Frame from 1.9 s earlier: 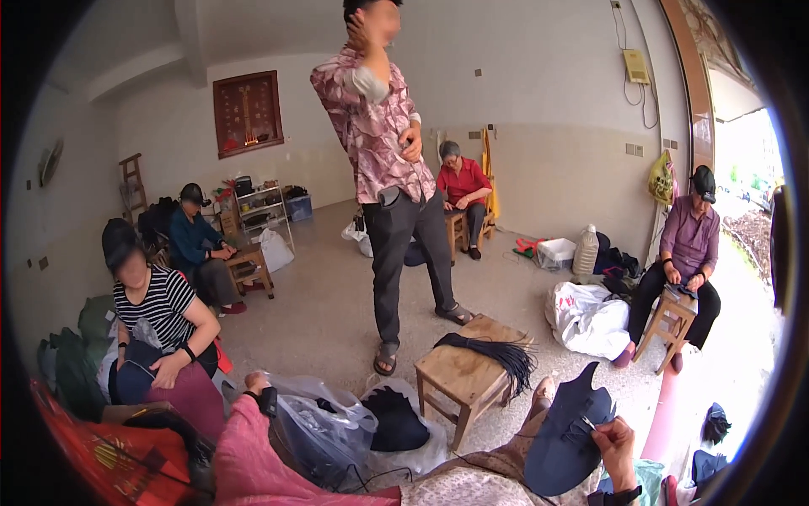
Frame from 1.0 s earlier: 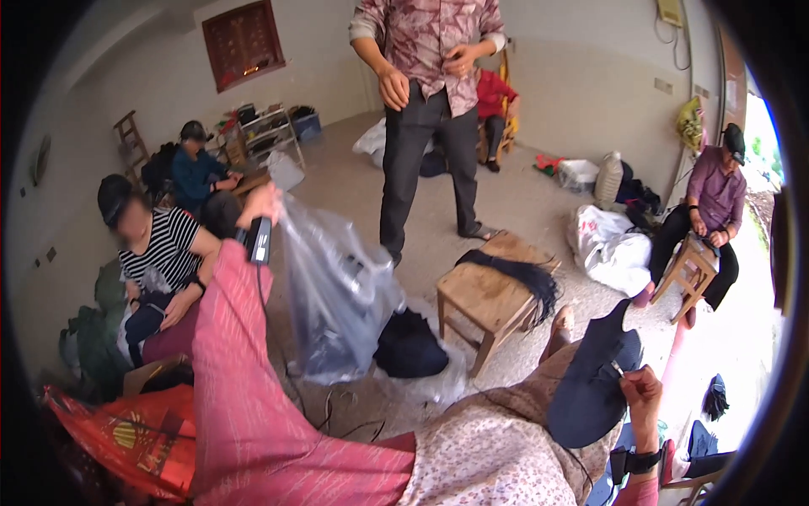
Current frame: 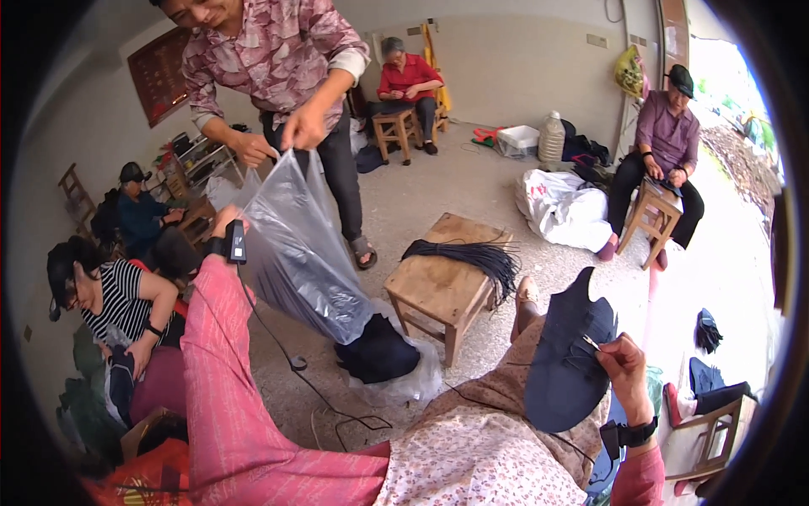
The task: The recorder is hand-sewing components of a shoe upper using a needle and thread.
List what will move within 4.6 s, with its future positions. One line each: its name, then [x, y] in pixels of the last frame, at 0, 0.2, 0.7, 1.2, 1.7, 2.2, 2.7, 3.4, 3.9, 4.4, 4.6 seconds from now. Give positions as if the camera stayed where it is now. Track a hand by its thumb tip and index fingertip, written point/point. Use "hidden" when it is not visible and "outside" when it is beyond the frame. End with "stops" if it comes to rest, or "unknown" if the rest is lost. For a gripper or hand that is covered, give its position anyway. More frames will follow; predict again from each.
large metal needle: [592, 343] [590, 344] [589, 343] [586, 336] [582, 329] [582, 330] [581, 330] [585, 332] stops
clear plastic bag with dark fabric pieces: [301, 253] [347, 255] stops
thin black lace: hidden hidden hidden hidden [573, 346] [539, 386] [570, 325] [590, 319] [591, 324] [583, 337] [586, 326]
left hand: [240, 213]/[236, 219] [254, 216]/[251, 222] [538, 294]/[531, 279] [596, 322]/[590, 318] [569, 327]/[556, 298] [530, 373]/[526, 365] [565, 328]/[566, 323] [581, 321]/[582, 314] [583, 323]/[586, 318] [576, 333]/[581, 329] [577, 324]/[581, 321]
right hand: [600, 355]/[604, 356] [600, 358]/[603, 356] [598, 354]/[601, 350] [597, 351]/[600, 346] [598, 343]/[602, 340] [597, 342]/[599, 343] [597, 341]/[598, 344] [595, 338]/[595, 340] [592, 340]/[593, 341] stops

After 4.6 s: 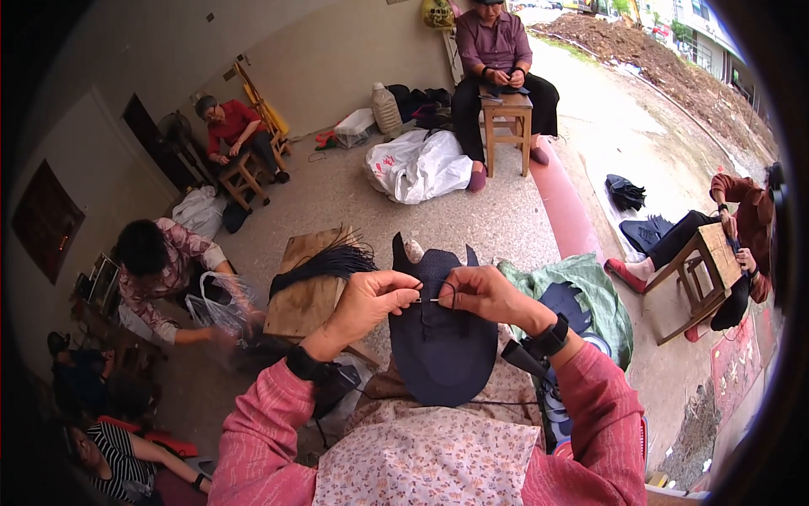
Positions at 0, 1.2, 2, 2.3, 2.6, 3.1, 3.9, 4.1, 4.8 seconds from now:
dark navy shoe upper: [441, 329] [441, 330] [439, 323] [440, 325] [441, 324] [449, 307] [449, 313] [451, 314] [461, 317]
large metal needle: [432, 300] [420, 302] [521, 279] [554, 270] [529, 272] hidden hidden hidden hidden
thin black lace: [430, 290] [404, 303] [484, 305] [485, 306] [480, 306] hidden hidden hidden hidden
left hand: [414, 294]/[419, 288] [393, 305]/[391, 286] [407, 278]/[415, 275] [395, 280]/[405, 278] [397, 301]/[420, 295] [432, 291]/[392, 263] [419, 298]/[438, 278] [421, 299]/[436, 277] [258, 205]/[219, 198]
right hand: [446, 301]/[445, 302] [445, 303]/[444, 301] [525, 289]/[520, 286] [559, 277]/[558, 285] [536, 287]/[535, 300] [493, 258]/[488, 266] [485, 272]/[471, 267] [489, 272]/[478, 268] [488, 278]/[476, 276]

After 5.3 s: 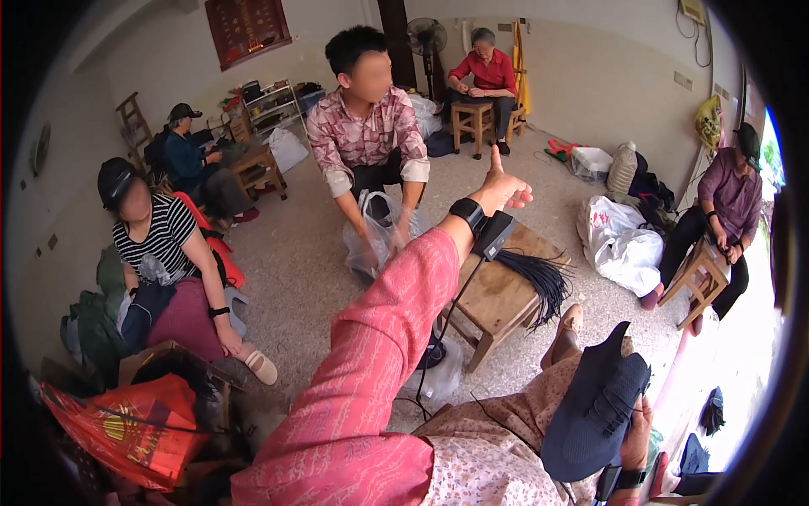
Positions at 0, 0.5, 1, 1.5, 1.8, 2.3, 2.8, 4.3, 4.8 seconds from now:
dark navy shoe upper: [594, 407] [594, 406] [586, 417] [592, 421] [593, 422] [591, 421] [591, 412] [611, 395] [608, 405]
large metal needle: hidden hidden hidden hidden hidden hidden hidden [594, 418] [623, 407]
thin black lace: hidden hidden [636, 385] [642, 390] [643, 389] [648, 401] [654, 413] [664, 395] [664, 395]
left hand: [523, 185]/[489, 148] [567, 223]/[550, 189] [632, 387]/[642, 381] [636, 387]/[645, 381] [639, 390]/[646, 381] [639, 390]/[646, 383] [629, 380]/[641, 377] [587, 389]/[589, 385] [596, 401]/[605, 385]
right hand: [639, 397]/[631, 389] [638, 394]/[632, 383] [638, 387]/[629, 377] [640, 394]/[636, 380] [643, 392]/[635, 377] [623, 407]/[638, 379] [633, 429]/[622, 430] [601, 433]/[609, 417] [614, 423]/[626, 404]

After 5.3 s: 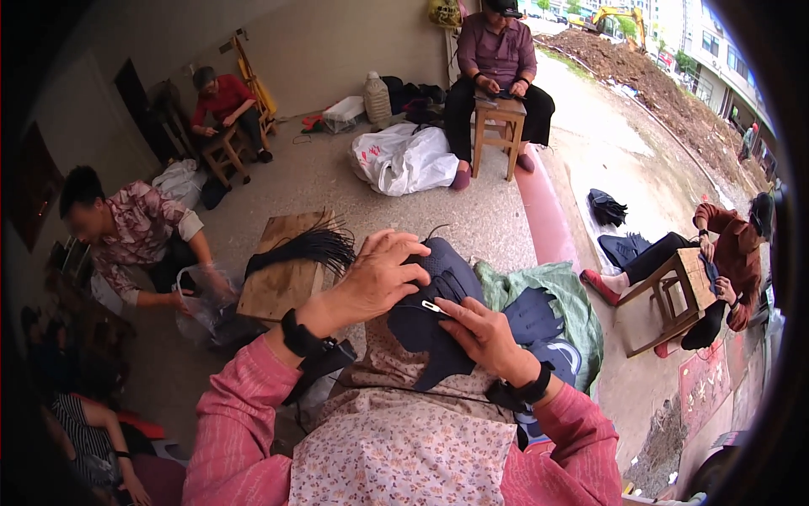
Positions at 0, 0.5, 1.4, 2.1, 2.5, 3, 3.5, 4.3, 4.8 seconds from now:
dark navy shoe upper: [434, 307] [433, 306] [431, 299] [423, 292] [428, 296] [428, 299] [422, 300] [424, 303] [416, 300]
large metal needle: [435, 309] [439, 301] [430, 296] [434, 289] [426, 281] [417, 290] [414, 291] [419, 296] [412, 290]
thin black lace: [436, 266] [436, 266] [406, 294] [387, 282] [377, 288] [398, 261] [403, 283] [410, 288] [418, 267]
left hand: [413, 287]/[425, 274] [418, 289]/[401, 277] [416, 299]/[422, 271] [374, 281]/[372, 272] [357, 301]/[351, 296] [390, 260]/[382, 263] [399, 279]/[406, 278] [406, 291]/[412, 280] [378, 254]/[379, 260]
right hand: [450, 325]/[440, 299] [461, 321]/[456, 310] [452, 322]/[442, 302] [446, 293]/[455, 294] [447, 290]/[454, 292] [436, 303]/[441, 297] stops

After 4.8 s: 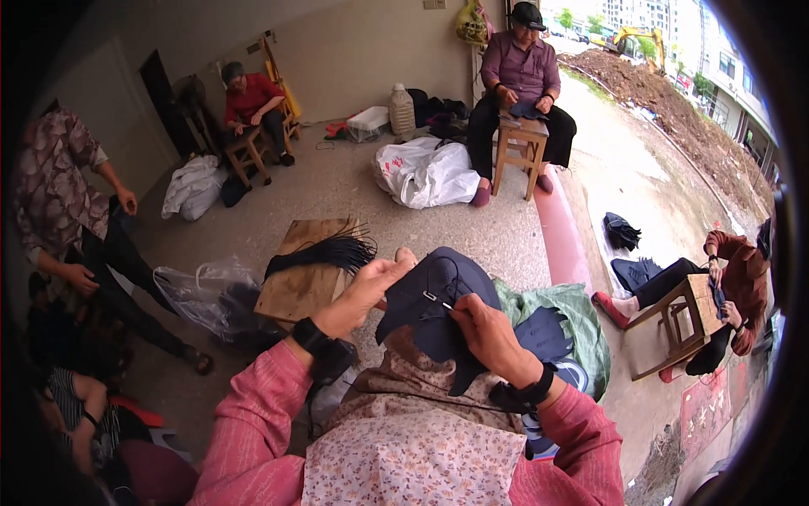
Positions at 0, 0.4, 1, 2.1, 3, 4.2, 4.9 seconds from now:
dark navy shoe upper: [440, 310] [448, 312] [448, 317] [448, 327] stops
large metal needle: [437, 300] [474, 329] [489, 244] [504, 280] [490, 270] [493, 287] [477, 296]
thin black lace: [445, 278] [445, 278] [445, 278] [452, 309] [446, 303] [459, 308] [448, 307]
left hand: [406, 264]/[406, 270] [420, 266]/[424, 273] [460, 262]/[454, 264] [431, 308]/[414, 307] [417, 297]/[416, 287] [438, 304]/[435, 303] [425, 300]/[428, 284]
right hand: [456, 316]/[461, 309] [497, 345]/[496, 342] [485, 268]/[484, 258] [488, 295]/[488, 303] [484, 296]/[483, 285] [487, 305]/[491, 310] [474, 316]/[481, 306]

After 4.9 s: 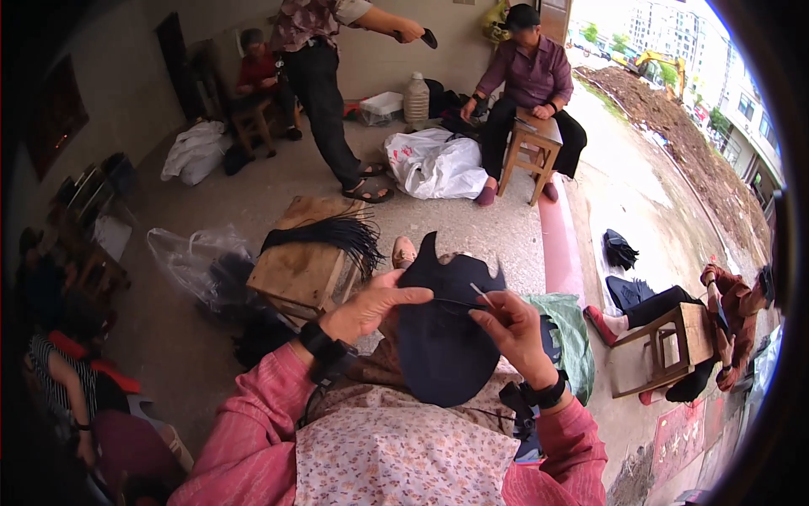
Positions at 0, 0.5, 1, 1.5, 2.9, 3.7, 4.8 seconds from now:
dark navy shoe upper: [447, 326] [450, 325] [447, 325] [453, 321] [480, 320] [486, 317] [473, 320]
large metal needle: [482, 295] [478, 285] [491, 279] [494, 280] hidden hidden hidden
small wooden stool: [305, 256] [305, 256] [305, 256] [305, 256] [305, 256] [305, 256] [341, 240]
left hand: [429, 293]/[432, 277] [456, 303]/[445, 273] [459, 303]/[458, 274] [336, 305]/[348, 314] [267, 345]/[270, 361] [292, 372]/[296, 380] [323, 237]/[336, 235]
right hand: [476, 315]/[484, 306] [462, 318]/[477, 299] [471, 312]/[485, 298] [473, 310]/[488, 299] [492, 310]/[513, 300] [496, 308]/[512, 299] [489, 312]/[507, 301]

